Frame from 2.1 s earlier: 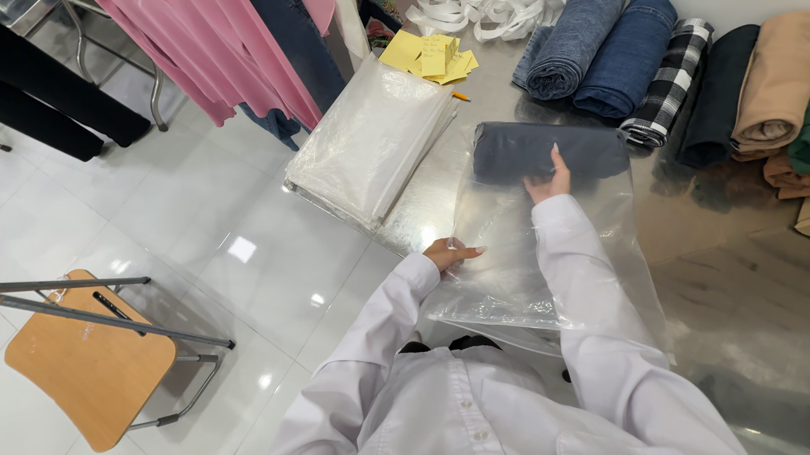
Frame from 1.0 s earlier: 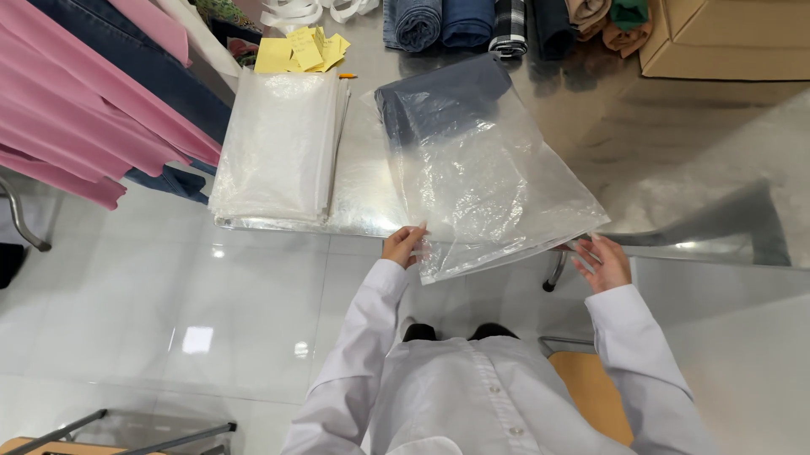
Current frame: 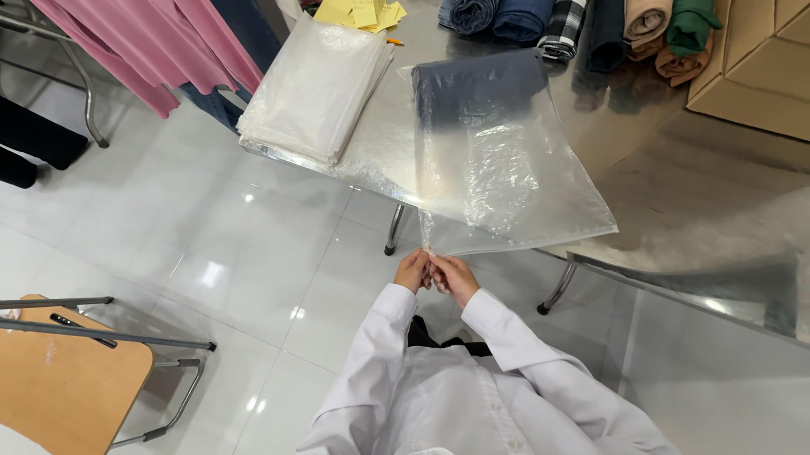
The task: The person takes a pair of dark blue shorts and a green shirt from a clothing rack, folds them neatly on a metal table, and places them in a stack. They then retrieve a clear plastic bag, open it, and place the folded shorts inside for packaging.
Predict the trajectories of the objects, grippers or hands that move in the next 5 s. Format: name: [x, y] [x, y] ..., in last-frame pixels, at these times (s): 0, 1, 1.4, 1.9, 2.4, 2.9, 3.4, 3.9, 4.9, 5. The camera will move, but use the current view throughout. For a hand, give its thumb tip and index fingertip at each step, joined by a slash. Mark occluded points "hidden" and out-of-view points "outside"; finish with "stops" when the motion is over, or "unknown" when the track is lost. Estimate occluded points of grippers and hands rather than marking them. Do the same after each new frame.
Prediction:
rolled dark blue shorts: [478, 87] [482, 98] [480, 94] [474, 92] [475, 100] [486, 106] [486, 64] [514, 11] [492, 134] [491, 132]
clear plastic zip bag: [496, 158] [490, 164] [484, 165] [478, 170] [474, 172] [477, 140] [506, 19] [511, 26] [490, 132] [490, 129]
left hand: [429, 249]/[433, 266] [395, 223]/[393, 229] [394, 181]/[375, 186] [413, 115]/[396, 136] [401, 130]/[394, 134] [404, 61]/[402, 66] outside [416, 9]/[410, 25] [402, 126]/[403, 148] [404, 112]/[404, 126]
right hand: [429, 252]/[430, 269] [594, 229]/[570, 236] [565, 163]/[556, 175] [546, 120]/[540, 137] [558, 133]/[560, 133] [591, 78]/[589, 88] outside [624, 23]/[617, 32] [576, 144]/[563, 170] [578, 137]/[561, 157]

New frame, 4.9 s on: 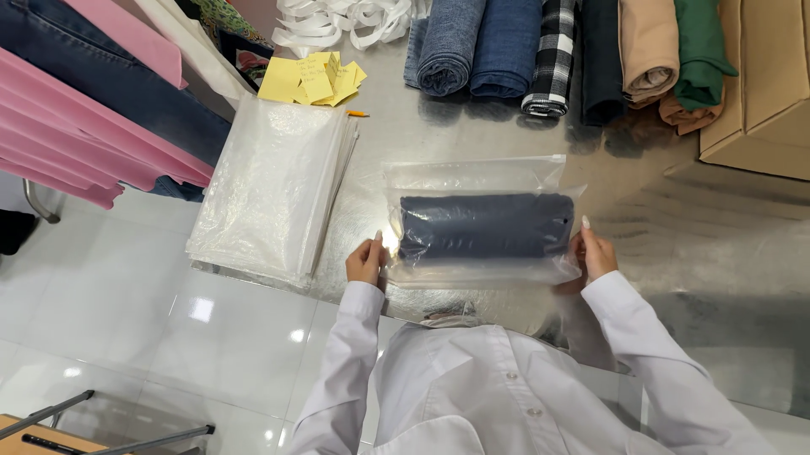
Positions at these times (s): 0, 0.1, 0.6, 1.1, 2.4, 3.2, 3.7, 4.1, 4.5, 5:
rolled dark blue shorts: [486, 226] [486, 230] [483, 230] [478, 223] [466, 172] [462, 156] [461, 172] [461, 166] [459, 161] [455, 159]
clear plastic zip bag: [483, 222] [483, 225] [480, 223] [478, 219] [462, 172] [460, 166] [460, 186] [461, 188] [459, 180] [454, 175]
left hand: [381, 235]/[386, 258] [381, 224]/[383, 232] [427, 229]/[399, 219] [429, 206]/[400, 222] [416, 161]/[395, 151] [407, 149]/[384, 149] [407, 199]/[381, 188] [406, 202]/[383, 191] [452, 178]/[424, 141] [455, 169]/[447, 135]
right hand: [582, 222]/[568, 249] [585, 222]/[566, 240] [542, 237]/[551, 220] [538, 217]/[548, 226] [511, 165]/[524, 163] [515, 139]/[536, 146] [525, 176]/[541, 185] [517, 176]/[538, 185] [499, 179]/[516, 141] [450, 172]/[456, 134]

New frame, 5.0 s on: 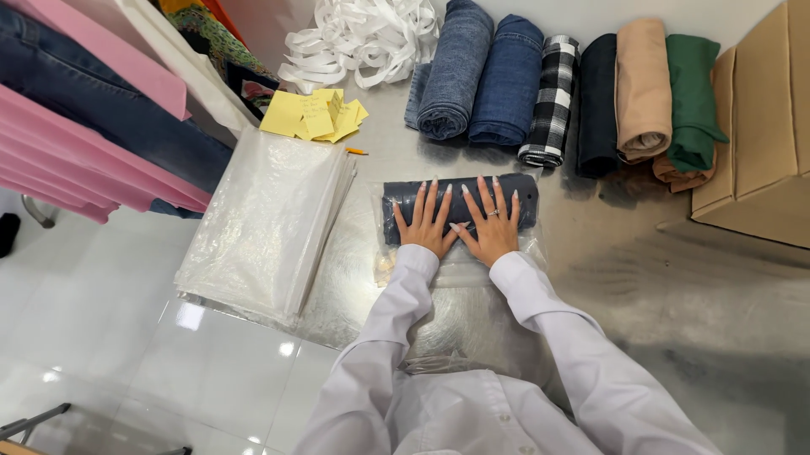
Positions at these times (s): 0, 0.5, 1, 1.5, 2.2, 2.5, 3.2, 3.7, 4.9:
rolled dark blue shorts: [459, 207] [459, 209] [459, 207] [459, 212] [459, 212] [459, 212] [456, 211] [451, 219] [413, 199]
clear plastic zip bag: [458, 229] [458, 229] [458, 229] [456, 233] [460, 234] [459, 236] [460, 235] [455, 242] [416, 219]
left hand: [459, 221]/[453, 190] [459, 229]/[454, 200] [459, 247]/[442, 211] [427, 248]/[365, 218] [387, 255]/[369, 251] [382, 270]/[370, 264] [370, 276]/[371, 279] [379, 248]/[369, 251] [356, 236]/[336, 227]
right hand: [454, 224]/[462, 189] [452, 232]/[461, 198] [464, 241]/[490, 197] [490, 243]/[542, 201] [534, 240]/[546, 231] [538, 269]/[548, 255] [554, 258]/[557, 255] [546, 243]/[544, 245] [478, 223]/[486, 208]

